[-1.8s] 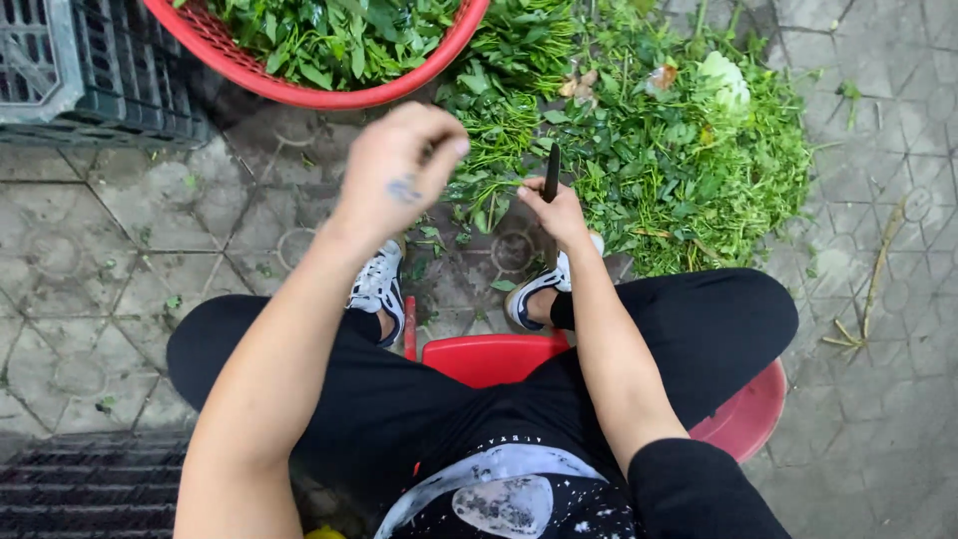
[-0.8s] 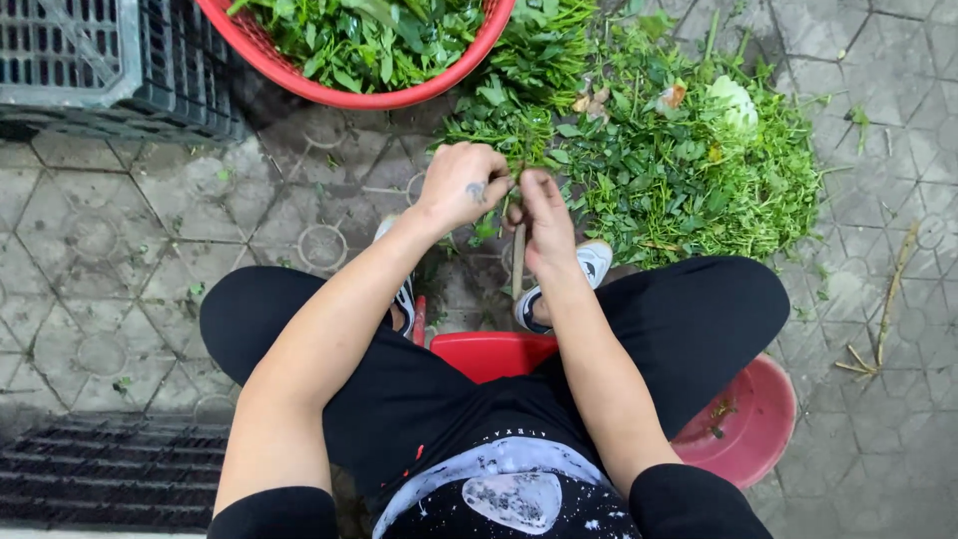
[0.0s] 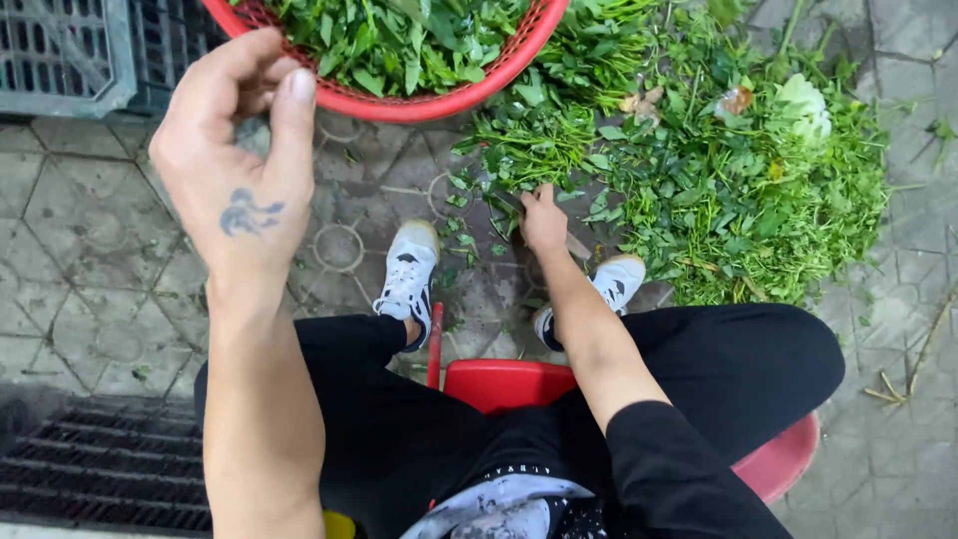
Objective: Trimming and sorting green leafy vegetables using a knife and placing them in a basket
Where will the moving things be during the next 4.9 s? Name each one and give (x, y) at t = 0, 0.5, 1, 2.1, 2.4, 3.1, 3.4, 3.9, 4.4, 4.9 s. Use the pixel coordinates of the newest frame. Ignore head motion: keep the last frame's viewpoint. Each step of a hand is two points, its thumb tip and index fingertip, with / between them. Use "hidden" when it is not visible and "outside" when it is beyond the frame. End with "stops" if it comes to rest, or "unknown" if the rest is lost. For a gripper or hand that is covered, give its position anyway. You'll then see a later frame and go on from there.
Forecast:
knife with wooden handle: (566, 239) (577, 217) (578, 281) (550, 213) (573, 216) (593, 252) (555, 283) (581, 274) (587, 226) (553, 249)
leafy green sprig: hidden (533, 216) (507, 211) hidden hidden hidden hidden hidden hidden hidden
leafy green sprig: hidden hidden hidden hidden (540, 196) (517, 230) (514, 228) (548, 237) (536, 237) hidden
left hand: (300, 71)/(280, 30) (505, 203)/(509, 189) (502, 190)/(483, 193) (438, 142)/(411, 95) (490, 150)/(473, 112) (513, 211)/(508, 213) (505, 206)/(492, 204) (541, 223)/(522, 227) (536, 219)/(527, 219) (444, 95)/(406, 44)
right hand: (526, 213)/(522, 195) (536, 216)/(542, 194) (607, 221)/(575, 204) (558, 167)/(562, 172) (567, 178)/(567, 183) (619, 207)/(582, 197) (543, 225)/(546, 196) (583, 212)/(579, 205) (552, 216)/(560, 211) (545, 198)/(552, 179)

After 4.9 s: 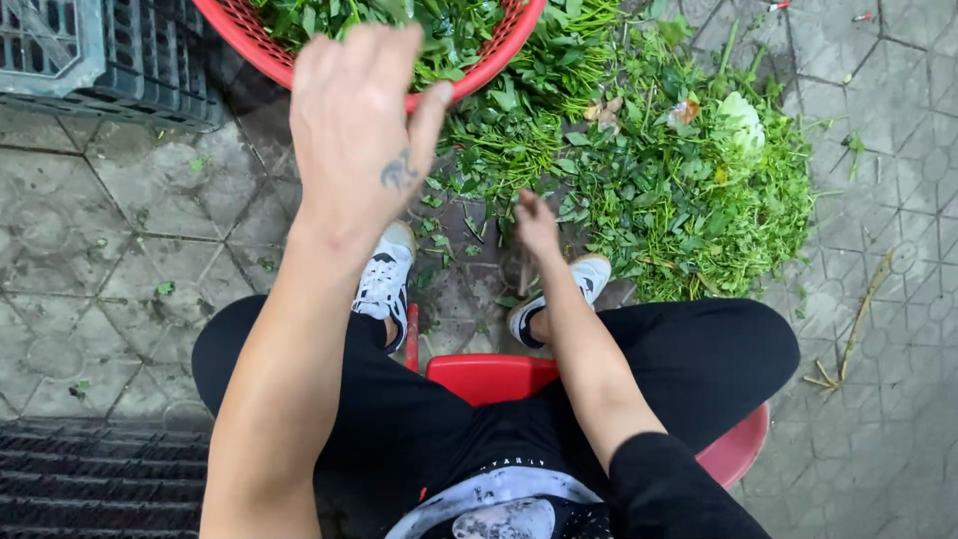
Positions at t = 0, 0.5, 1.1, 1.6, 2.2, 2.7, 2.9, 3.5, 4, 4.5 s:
knife with wooden handle: (527, 255) (532, 230) (548, 268) (545, 272) (510, 286) (535, 178) (536, 190) (550, 247) (544, 264) (535, 286)
leafy green sprig: hidden (501, 211) (510, 207) (525, 226) hidden hidden hidden hidden hidden hidden
left hand: (451, 83)/(418, 32) (495, 144)/(479, 136) (498, 197)/(490, 200) (515, 226)/(509, 226) (425, 103)/(422, 77) (445, 177)/(440, 120) (452, 185)/(454, 129) (496, 173)/(491, 154) (539, 225)/(538, 220) (533, 247)/(521, 242)
right hand: (519, 205)/(524, 188) (517, 207)/(515, 185) (573, 219)/(529, 207) (566, 218)/(543, 208) (510, 234)/(516, 227) (532, 183)/(537, 175) (527, 190)/(534, 187) (543, 193)/(542, 192) (563, 220)/(560, 213) (552, 220)/(547, 215)

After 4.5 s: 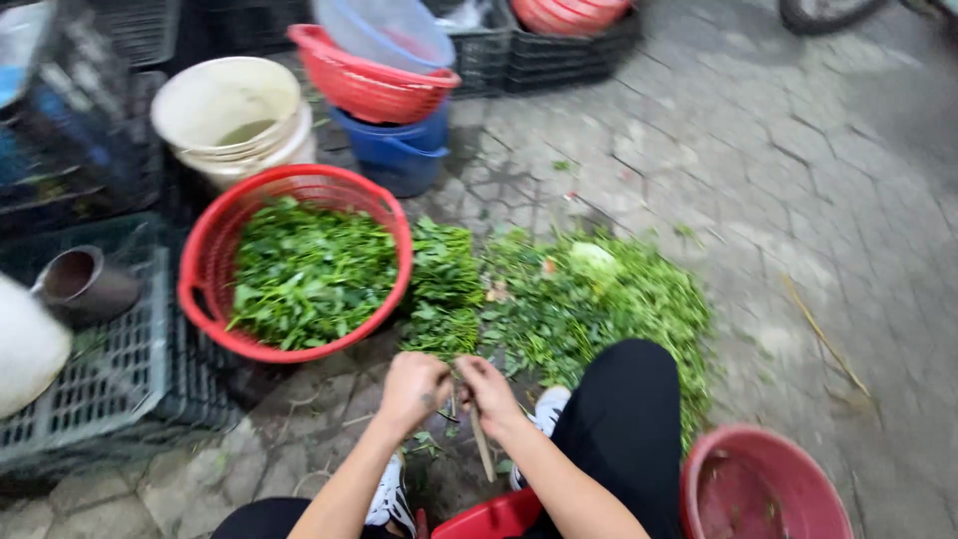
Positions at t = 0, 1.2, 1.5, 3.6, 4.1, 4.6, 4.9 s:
knife with wooden handle: (473, 416) (497, 404) (606, 279) hidden (596, 181) hidden hidden
left hand: (449, 384)/(441, 385) (333, 280)/(307, 274) (354, 308)/(326, 289) unknown
right hand: (456, 361)/(455, 361) (481, 371)/(472, 371) (596, 231)/(592, 251) (604, 217)/(611, 202) (592, 203)/(603, 182) (598, 196)/(606, 189) (535, 202)/(537, 176)

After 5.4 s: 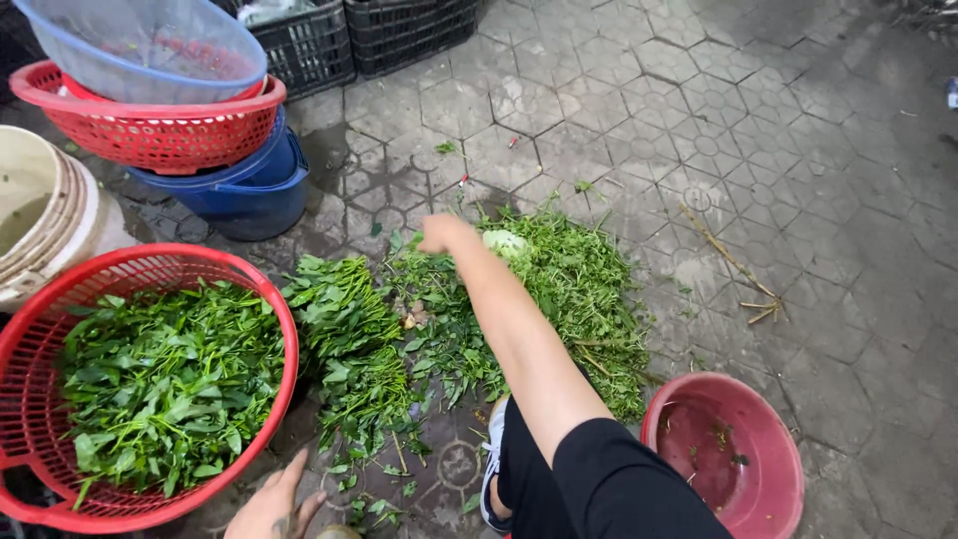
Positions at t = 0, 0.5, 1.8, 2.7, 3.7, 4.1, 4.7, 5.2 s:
knife with wooden handle: hidden hidden (421, 407) (425, 500) (417, 464) (422, 467) (425, 464) hidden
green sprig with long leaves: hidden hidden (390, 430) (374, 465) (380, 477) (383, 477) (407, 486) (278, 434)
left hand: (323, 497)/(304, 450) (302, 514)/(283, 466) (302, 503)/(295, 471) (367, 455)/(358, 459) (355, 443)/(353, 440) (362, 461)/(355, 445) (365, 455)/(363, 448) (214, 446)/(213, 447)
right hand: (422, 252)/(425, 230) (441, 337)/(444, 326) (398, 421)/(397, 414) (379, 445)/(383, 457) (364, 459)/(366, 443) (371, 463)/(379, 442) (374, 472)/(375, 462) (413, 269)/(429, 228)

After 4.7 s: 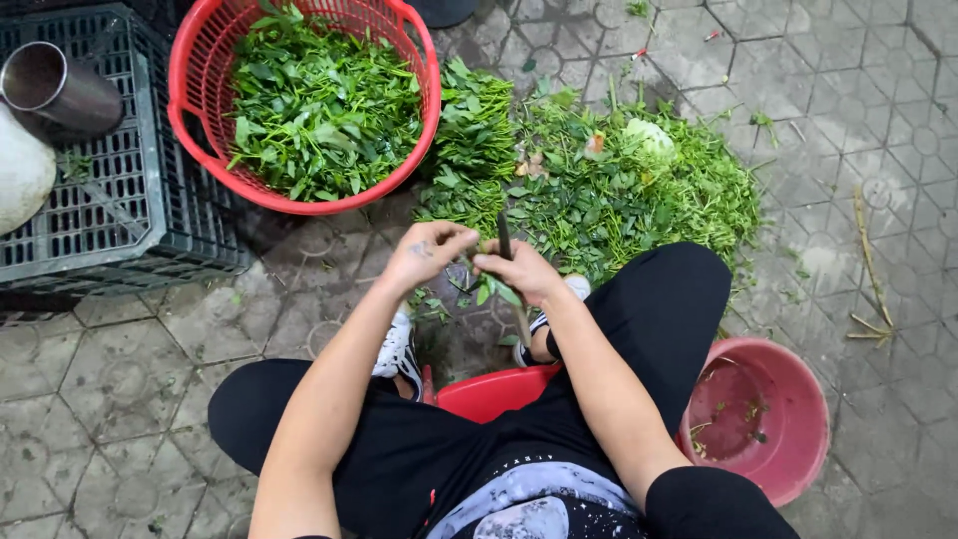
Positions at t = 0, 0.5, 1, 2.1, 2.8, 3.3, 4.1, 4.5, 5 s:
knife with wooden handle: (512, 274) hidden hidden (505, 278) (502, 286) (504, 293) (515, 273) (517, 258) (519, 235)
green sprig with long leaves: (491, 281) (412, 183) hidden hidden hidden hidden hidden hidden hidden
left hand: (473, 237)/(470, 233) (364, 162)/(362, 163) (335, 135)/(294, 129) (424, 258)/(418, 216) (422, 268)/(418, 229) (419, 270)/(416, 232) (379, 268)/(370, 221) (370, 260)/(360, 221) (404, 228)/(403, 216)
right hand: (470, 258)/(471, 252) (573, 105)/(606, 72) (555, 101)/(592, 75) (489, 247)/(495, 255) (489, 255)/(495, 262) (497, 258)/(493, 267) (498, 249)/(503, 249) (487, 230)/(491, 221) (494, 233)/(494, 231)

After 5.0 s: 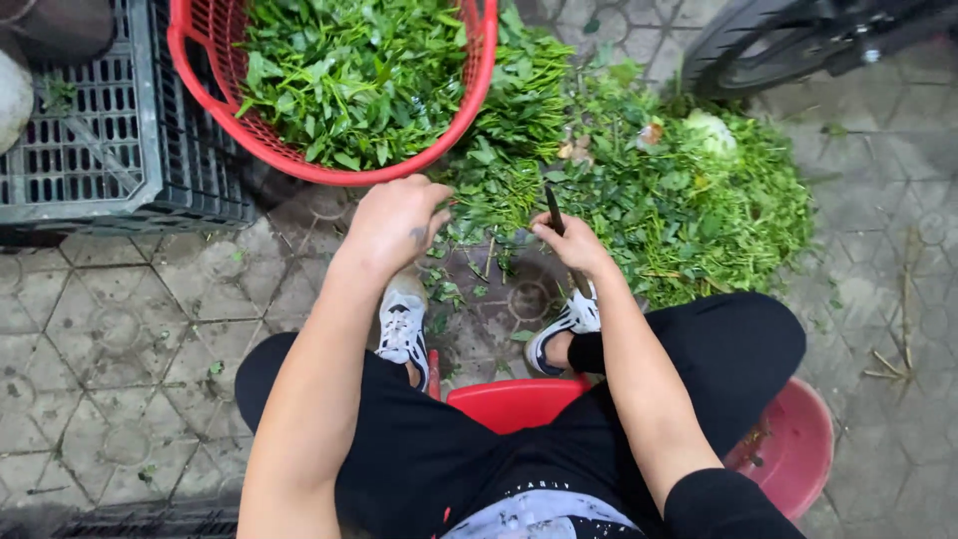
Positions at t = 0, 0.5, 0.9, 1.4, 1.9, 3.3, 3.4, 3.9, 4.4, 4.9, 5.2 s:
knife with wooden handle: (561, 232) (586, 262) (592, 285) (517, 218) (523, 222) (535, 265) (537, 255) (544, 290) (519, 304) (520, 288) (539, 282)
leafy green sprig: (512, 234) (514, 256) hidden hidden hidden hidden hidden hidden hidden hidden hidden
leafy green sprig: hidden hidden hidden hidden hidden (510, 263) (506, 257) (491, 263) (463, 300) (482, 300) (454, 271)
left hand: (445, 220)/(444, 205) (496, 241)/(494, 244) (430, 258)/(427, 222) (414, 246)/(408, 206) (409, 241)/(403, 203) (434, 252)/(432, 223) (450, 240)/(449, 219) (502, 229)/(498, 232) (492, 261)/(493, 264) (513, 259)/(510, 266) (461, 211)/(459, 215)
right hand: (534, 226)/(533, 223) (557, 242)/(554, 249) (613, 244)/(602, 251) (509, 193)/(509, 194) (516, 189)/(511, 201) (509, 247)/(516, 247) (505, 242)/(512, 244) (547, 242)/(518, 246) (501, 254)/(503, 254) (528, 238)/(515, 242) (565, 228)/(551, 241)

